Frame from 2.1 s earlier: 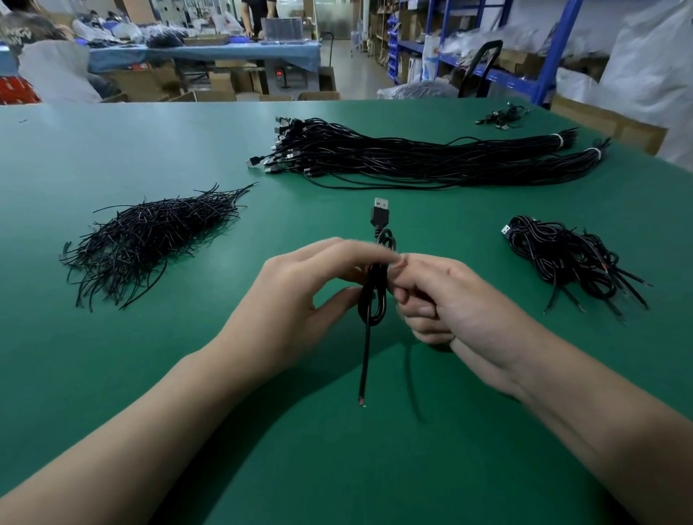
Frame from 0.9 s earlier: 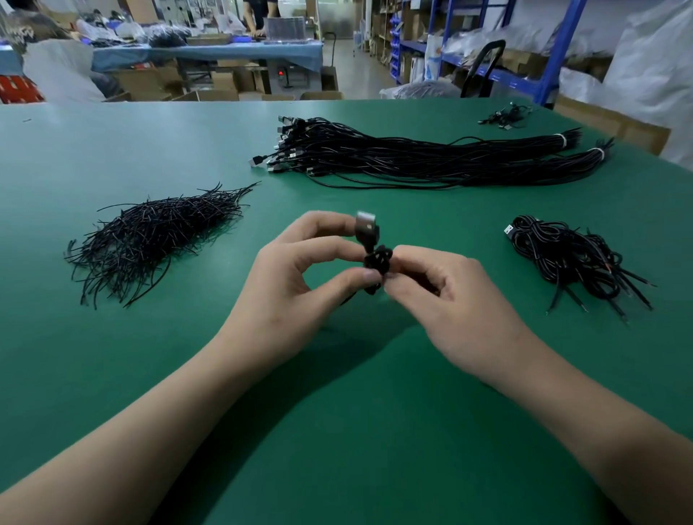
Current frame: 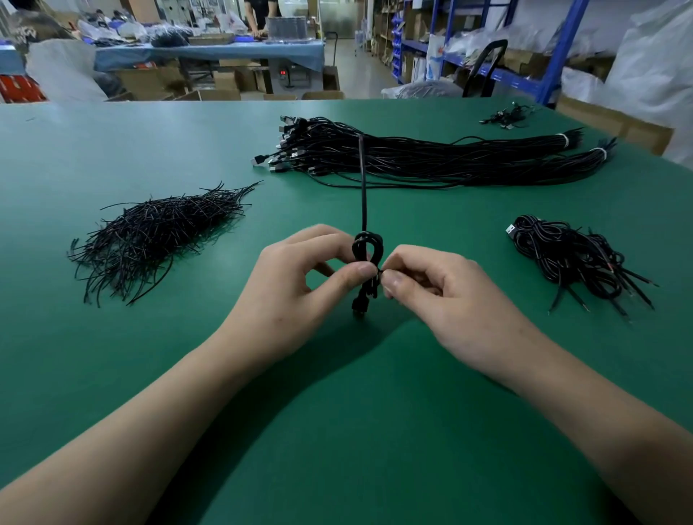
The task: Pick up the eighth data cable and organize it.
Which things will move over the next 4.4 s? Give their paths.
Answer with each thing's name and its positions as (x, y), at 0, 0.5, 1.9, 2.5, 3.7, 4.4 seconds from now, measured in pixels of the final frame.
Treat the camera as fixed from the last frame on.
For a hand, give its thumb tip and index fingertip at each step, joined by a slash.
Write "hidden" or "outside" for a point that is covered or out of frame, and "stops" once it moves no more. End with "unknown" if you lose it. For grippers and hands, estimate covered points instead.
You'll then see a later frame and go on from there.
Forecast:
black USB cable: (368, 271) (367, 271) (366, 280) (386, 275) (394, 267) (378, 260)
left hand: (369, 261)/(361, 274) (360, 252)/(362, 233) (377, 263)/(363, 286) (368, 273)/(382, 226) (382, 286)/(388, 223) (373, 240)/(379, 267)
right hand: (381, 277)/(390, 301) (385, 275)/(403, 288) (379, 265)/(385, 304) (395, 252)/(406, 294) (403, 247)/(410, 282) (391, 243)/(400, 291)

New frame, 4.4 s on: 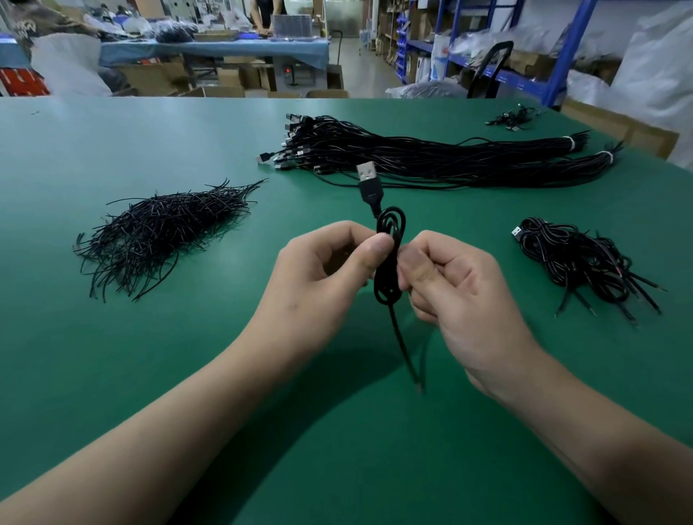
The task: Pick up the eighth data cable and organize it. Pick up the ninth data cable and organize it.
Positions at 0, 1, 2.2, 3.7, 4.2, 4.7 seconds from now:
black USB cable: (388, 260) (391, 280) (376, 300) hidden hidden hidden
black USB cable: hidden hidden hidden (400, 163) (387, 145) (325, 113)
left hand: (384, 239)/(388, 267) (385, 276)/(391, 250) (397, 263)/(390, 309) (381, 148)/(380, 161) (324, 144)/(339, 169) (182, 102)/(212, 102)
right hand: (401, 243)/(409, 291) (400, 256)/(397, 298) (391, 274)/(381, 257) (427, 230)/(429, 215) (418, 176)/(435, 152) (424, 183)/(432, 155)

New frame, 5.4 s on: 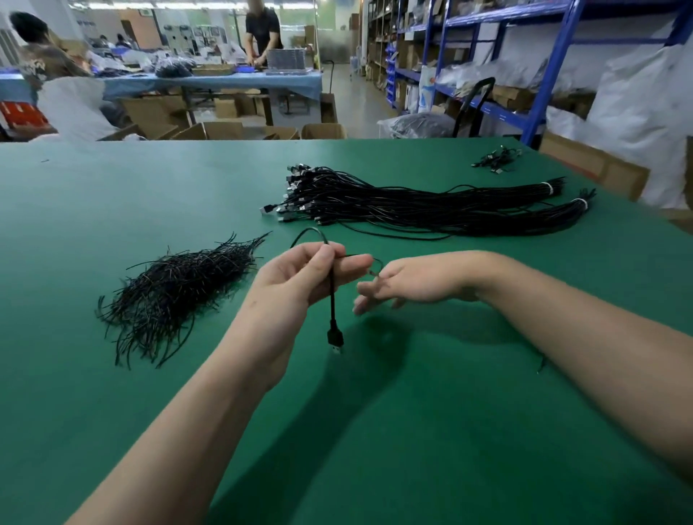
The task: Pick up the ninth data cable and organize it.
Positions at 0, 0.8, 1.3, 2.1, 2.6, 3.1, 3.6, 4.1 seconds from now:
black USB cable: (352, 255) (364, 300) (373, 335) (407, 350) (396, 359) (390, 366) (421, 322) (395, 345)
left hand: (329, 250)/(343, 255) (341, 305)/(349, 277) (361, 319)/(377, 319) (397, 358)/(393, 361) (388, 342)/(382, 339) (379, 337)/(406, 347) (395, 347)/(421, 351) (384, 336)/(373, 338)
right hand: (355, 285)/(355, 310) (365, 321)/(346, 338) (366, 348)/(351, 373) (397, 297)/(376, 312) (386, 342)/(381, 392) (390, 307)/(341, 318) (436, 249)/(404, 257) (386, 331)/(382, 377)

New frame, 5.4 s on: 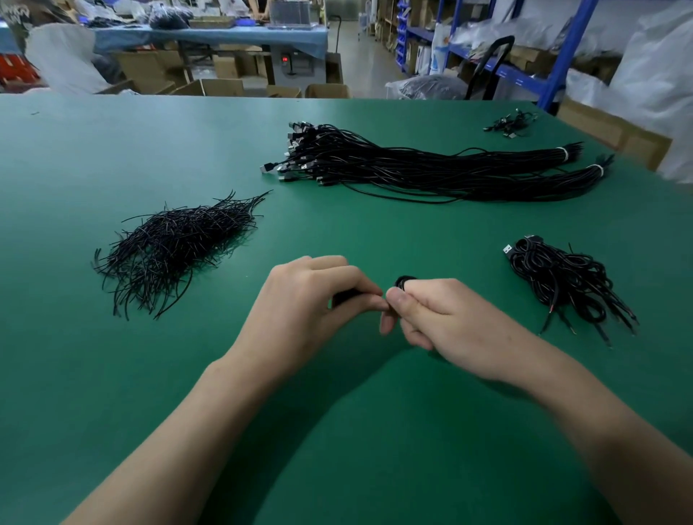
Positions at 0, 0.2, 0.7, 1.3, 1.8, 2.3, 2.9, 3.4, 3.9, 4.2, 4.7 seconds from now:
black USB cable: (398, 294) (398, 313) (406, 323) (403, 309) (381, 325) (383, 327) (400, 329) (402, 326) (400, 329) (400, 330) (423, 335)
left hand: (387, 298)/(375, 299) (389, 308)/(389, 293) (389, 310)/(382, 308) (379, 303)/(370, 304) (370, 320)/(363, 319) (390, 316)/(388, 308) (394, 328)/(371, 329) (391, 329)/(388, 322) (390, 329)/(386, 325) (393, 329)/(388, 323) (402, 330)/(421, 321)
right hand: (388, 289)/(393, 335) (385, 327)/(387, 359) (393, 328)/(386, 357) (388, 303)/(386, 304) (378, 311)/(371, 303) (394, 323)/(394, 328) (422, 329)/(390, 306) (398, 330)/(391, 314) (401, 339)/(403, 326) (403, 333)/(403, 322) (415, 339)/(423, 339)

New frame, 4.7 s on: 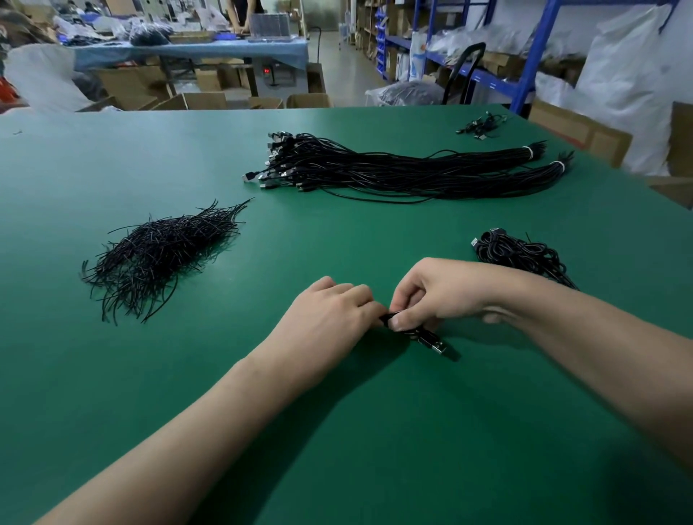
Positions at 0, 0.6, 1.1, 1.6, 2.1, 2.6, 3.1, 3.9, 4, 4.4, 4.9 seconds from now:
black USB cable: (394, 323) (362, 259) (360, 276) (370, 275) (367, 279) (363, 282) (376, 275) (369, 282) (372, 279) (367, 283) (366, 297)
black twist tie: hidden hidden hidden hidden hidden hidden (360, 281) (361, 281) (362, 278) (371, 271) (374, 293)
left hand: (374, 319)/(392, 310) (358, 262)/(369, 290) (360, 280)/(369, 310) (327, 270)/(327, 287) (174, 290)/(173, 282) (181, 272)/(179, 277) (351, 273)/(360, 275) (352, 290)/(367, 277) (353, 290)/(367, 271) (353, 291)/(366, 277) (362, 298)/(375, 293)
right hand: (387, 327)/(393, 326) (373, 259)/(357, 274) (358, 275)/(342, 281) (369, 269)/(353, 279) (363, 274)/(351, 281) (359, 276)/(347, 285) (374, 270)/(362, 283) (367, 278)/(356, 288) (368, 275)/(358, 284) (362, 281)/(350, 294) (361, 297)/(349, 307)

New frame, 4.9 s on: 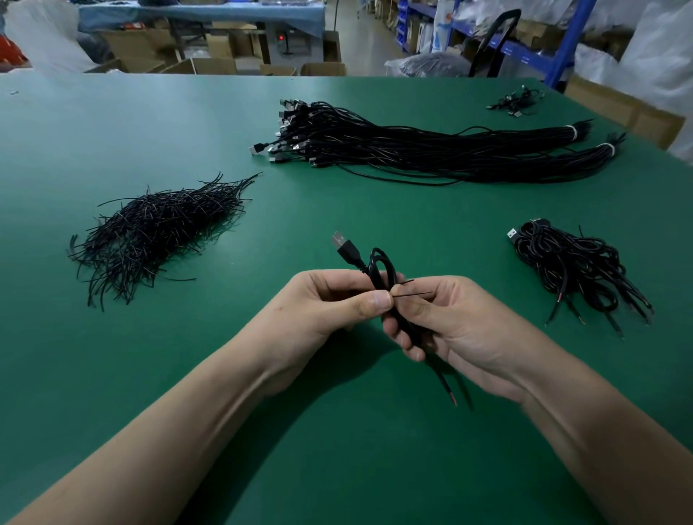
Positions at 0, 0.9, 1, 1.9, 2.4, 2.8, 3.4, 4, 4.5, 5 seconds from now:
black USB cable: (392, 298) (389, 283) (384, 279) (383, 279) (380, 284) (372, 278) (387, 270) (384, 268) (384, 268) (377, 267)
black twist tie: (403, 293) (401, 271) (395, 264) (395, 279) (393, 274) (385, 272) (395, 268) (393, 268) (395, 268) (388, 265)
left hand: (387, 298)/(401, 290) (383, 281)/(388, 289) (376, 273)/(382, 281) (378, 283)/(384, 244) (378, 280)/(388, 259) (370, 284)/(367, 267) (383, 275)/(377, 258) (384, 275)/(376, 246) (381, 275)/(385, 249) (378, 270)/(372, 237)
right hand: (388, 300)/(373, 311) (393, 293)/(378, 283) (396, 296)/(375, 278) (382, 283)/(380, 314) (381, 283)/(370, 305) (377, 285)/(363, 302) (389, 280)/(380, 295) (387, 276)/(376, 302) (388, 279)/(380, 302) (385, 281)/(383, 276)

